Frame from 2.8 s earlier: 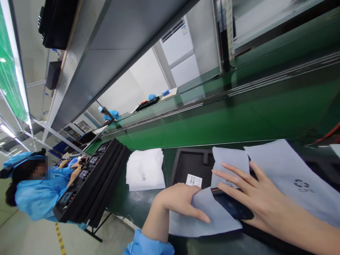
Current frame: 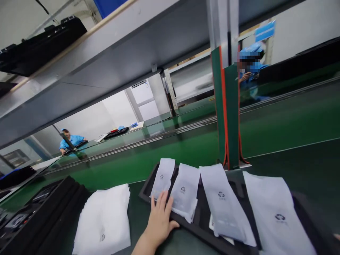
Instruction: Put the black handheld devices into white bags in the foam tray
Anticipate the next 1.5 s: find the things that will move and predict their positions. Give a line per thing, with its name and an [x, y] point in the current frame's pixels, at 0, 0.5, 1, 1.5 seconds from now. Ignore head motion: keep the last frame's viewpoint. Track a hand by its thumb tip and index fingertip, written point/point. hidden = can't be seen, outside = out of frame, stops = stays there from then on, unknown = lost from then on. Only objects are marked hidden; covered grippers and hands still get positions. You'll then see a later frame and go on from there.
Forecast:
white bag with recycling logo: [163, 178] [149, 163] [139, 153] [139, 153]
black foam tray: [212, 210] [177, 185] [157, 166] [161, 154]
left hand: [181, 227]/[175, 201] [176, 210]/[171, 195] unknown

